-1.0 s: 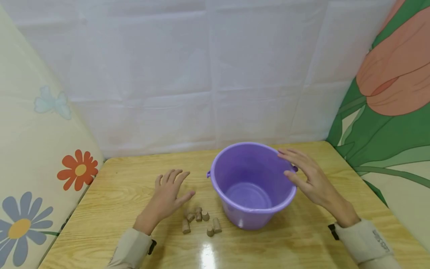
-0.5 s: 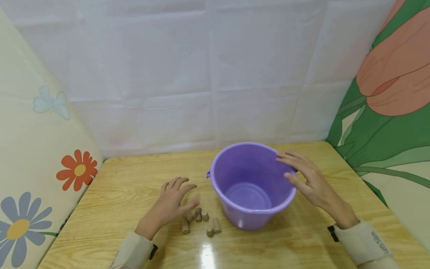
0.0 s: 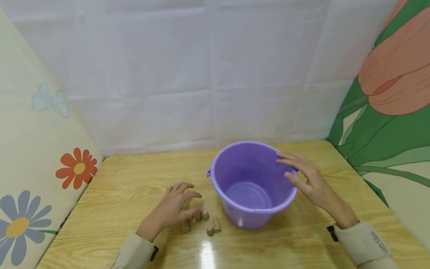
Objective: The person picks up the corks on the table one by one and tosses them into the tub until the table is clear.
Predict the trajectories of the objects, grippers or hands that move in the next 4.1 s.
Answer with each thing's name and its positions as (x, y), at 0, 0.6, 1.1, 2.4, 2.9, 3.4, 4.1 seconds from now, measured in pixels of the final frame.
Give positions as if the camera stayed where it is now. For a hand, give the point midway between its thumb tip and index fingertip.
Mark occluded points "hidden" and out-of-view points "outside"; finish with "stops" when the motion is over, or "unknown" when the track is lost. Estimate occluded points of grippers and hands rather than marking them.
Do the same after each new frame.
tan cork: (206, 215) (206, 215) (204, 213) (196, 179) (197, 171) (207, 164) (223, 168)
left hand: (202, 205) (205, 215) (204, 213) (193, 182) (194, 172) (205, 166) (221, 169)

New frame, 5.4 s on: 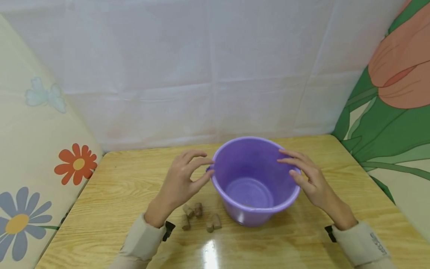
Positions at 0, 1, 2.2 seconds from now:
left hand: (214, 170) (199, 175) (200, 192)

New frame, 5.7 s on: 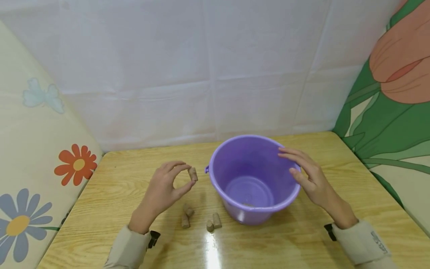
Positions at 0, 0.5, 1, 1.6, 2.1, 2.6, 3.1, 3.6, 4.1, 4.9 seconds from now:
tan cork: (193, 174) (194, 167) (198, 161) (212, 161) (228, 163) (234, 165) (235, 169) (231, 193) stops
left hand: (192, 177) (194, 170) (198, 165) (212, 163) (228, 165) (235, 168) (237, 171) (234, 169) (206, 170) (194, 187)

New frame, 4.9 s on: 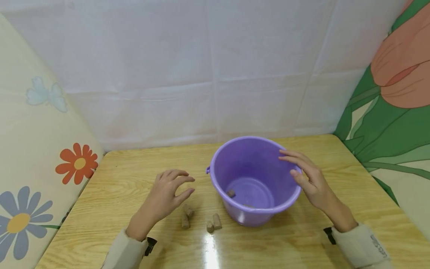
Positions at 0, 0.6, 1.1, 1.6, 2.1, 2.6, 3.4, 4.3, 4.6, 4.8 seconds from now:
tan cork: (189, 211) (189, 211) (189, 211) (189, 211) (190, 209) (191, 203) (194, 186) (195, 167) (196, 163) (199, 162)
left hand: (195, 188) (191, 201) (187, 207) (186, 210) (185, 212) (186, 207) (189, 191) (190, 173) (192, 169) (194, 168)

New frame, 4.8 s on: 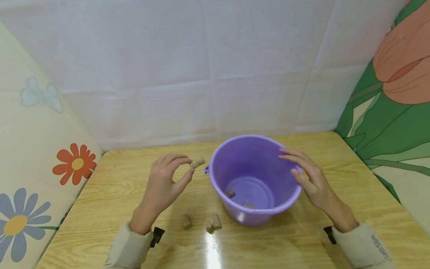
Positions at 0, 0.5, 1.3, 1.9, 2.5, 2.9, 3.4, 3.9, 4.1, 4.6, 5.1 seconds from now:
tan cork: (198, 162) (210, 160) (237, 165) (241, 174) (262, 197) stops
left hand: (193, 168) (206, 166) (232, 170) (238, 173) (226, 171) (206, 173) (197, 181) (195, 189) (195, 193) (191, 203) (189, 218)

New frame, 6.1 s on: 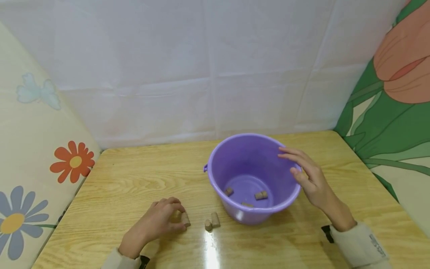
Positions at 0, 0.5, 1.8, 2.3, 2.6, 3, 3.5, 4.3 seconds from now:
tan cork: (185, 219) (187, 216) (191, 180) (193, 169) (197, 165) (208, 162) (223, 164) hidden
left hand: (186, 225) (187, 220) (191, 184) (193, 173) (197, 169) (208, 166) (224, 166) (234, 171)

